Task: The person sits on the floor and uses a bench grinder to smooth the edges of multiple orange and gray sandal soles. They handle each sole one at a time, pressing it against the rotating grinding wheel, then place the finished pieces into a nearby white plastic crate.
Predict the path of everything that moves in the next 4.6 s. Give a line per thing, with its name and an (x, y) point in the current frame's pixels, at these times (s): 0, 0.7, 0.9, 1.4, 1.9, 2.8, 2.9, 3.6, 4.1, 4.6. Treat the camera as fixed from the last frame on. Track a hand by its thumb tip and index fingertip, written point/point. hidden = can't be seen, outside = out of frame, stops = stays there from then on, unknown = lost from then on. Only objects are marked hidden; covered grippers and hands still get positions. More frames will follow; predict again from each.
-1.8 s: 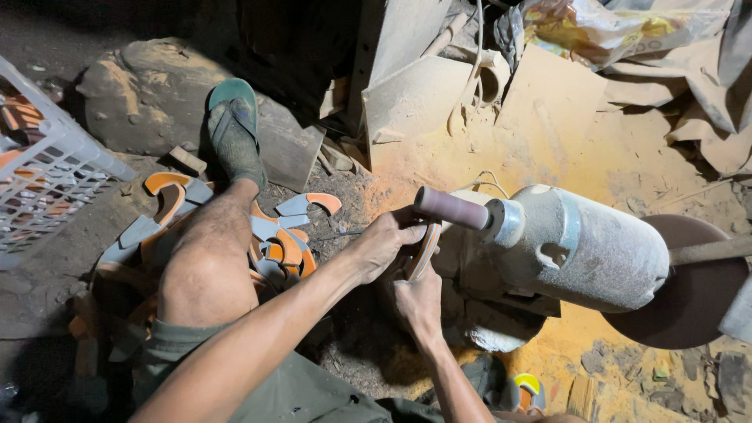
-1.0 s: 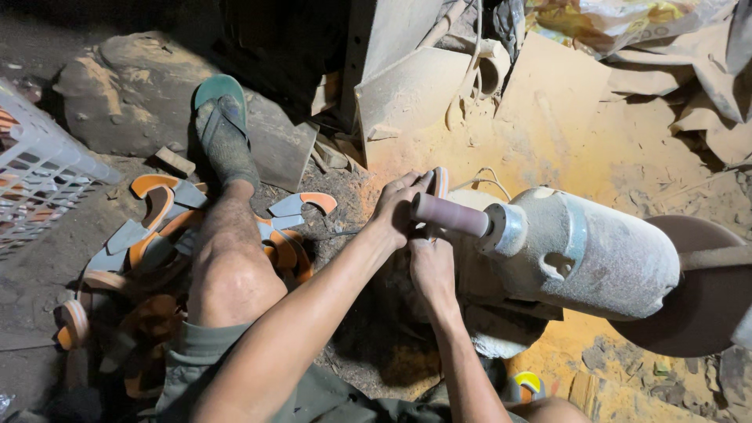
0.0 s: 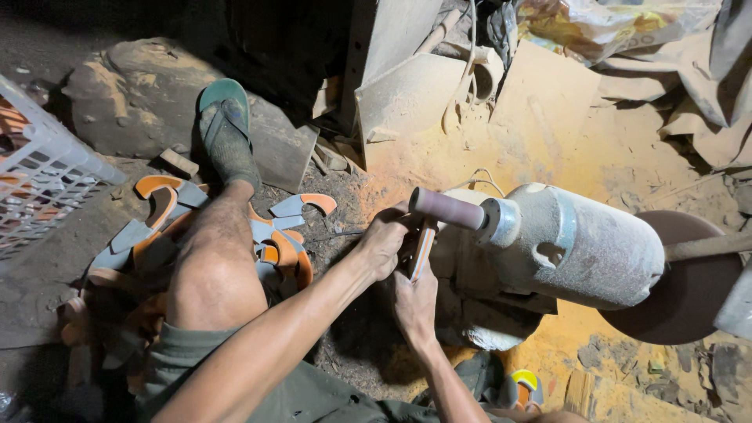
curved orange and gray sandal sole: (422, 250) (430, 254) (430, 252) (422, 247) (432, 194) (424, 255) (424, 259) (417, 256) (421, 225) (422, 228)
left hand: (421, 221)/(432, 212) (430, 237)/(438, 233) (427, 233)/(436, 226) (414, 219)/(419, 214) (422, 174)/(421, 180) (418, 232)/(424, 228) (422, 237)/(428, 232) (417, 223)/(423, 219) (417, 179)/(414, 188) (416, 186)/(418, 193)
right hand: (399, 268)/(404, 254) (377, 272)/(375, 263) (375, 267)/(375, 254) (384, 277)/(379, 284) (408, 239)/(401, 253) (370, 278)/(370, 266) (362, 279)/(364, 265) (367, 272)/(363, 271) (390, 238)/(386, 245) (390, 253)/(381, 253)

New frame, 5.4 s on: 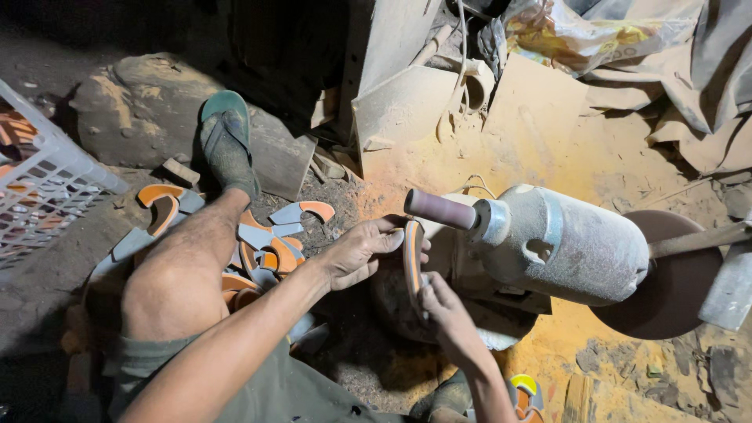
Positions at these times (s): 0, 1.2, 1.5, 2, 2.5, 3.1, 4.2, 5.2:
curved orange and gray sandal sole: (412, 261) (418, 233) (419, 234) (412, 259) (409, 263) stops
left hand: (403, 234)/(422, 237) (408, 185)/(418, 181) (410, 177)/(421, 180) (400, 225)/(416, 226) (402, 235)/(421, 233) (406, 222)/(415, 215) (409, 227)/(419, 225) (393, 231)/(403, 237)
right hand: (420, 287)/(411, 290) (427, 239)/(412, 245) (426, 246)/(417, 247) (429, 269)/(419, 281) (423, 279)/(412, 294) (424, 270)/(408, 279) (424, 268)/(410, 280) (418, 257)/(401, 269)

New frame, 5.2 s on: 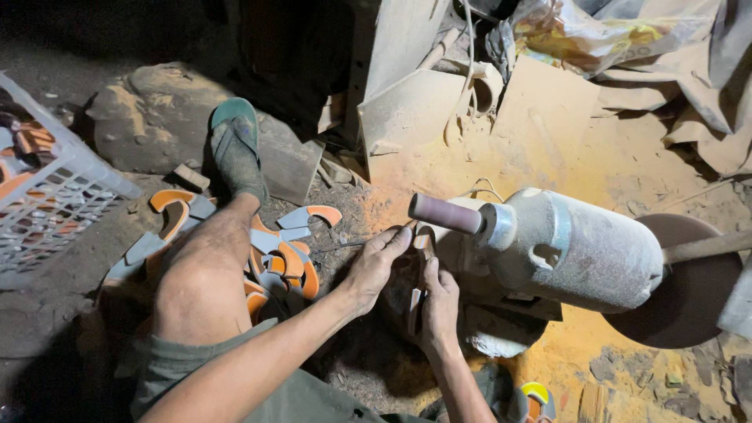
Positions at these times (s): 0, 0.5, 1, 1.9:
curved orange and gray sandal sole: (422, 270) (412, 288) (393, 296) (391, 303)
left hand: (409, 235)/(419, 241) (366, 240)/(382, 236) (197, 200)/(198, 194) (306, 284)/(292, 262)
right hand: (433, 262)/(416, 274) (405, 273)/(401, 281) (386, 282)/(382, 278) (383, 286)/(381, 282)

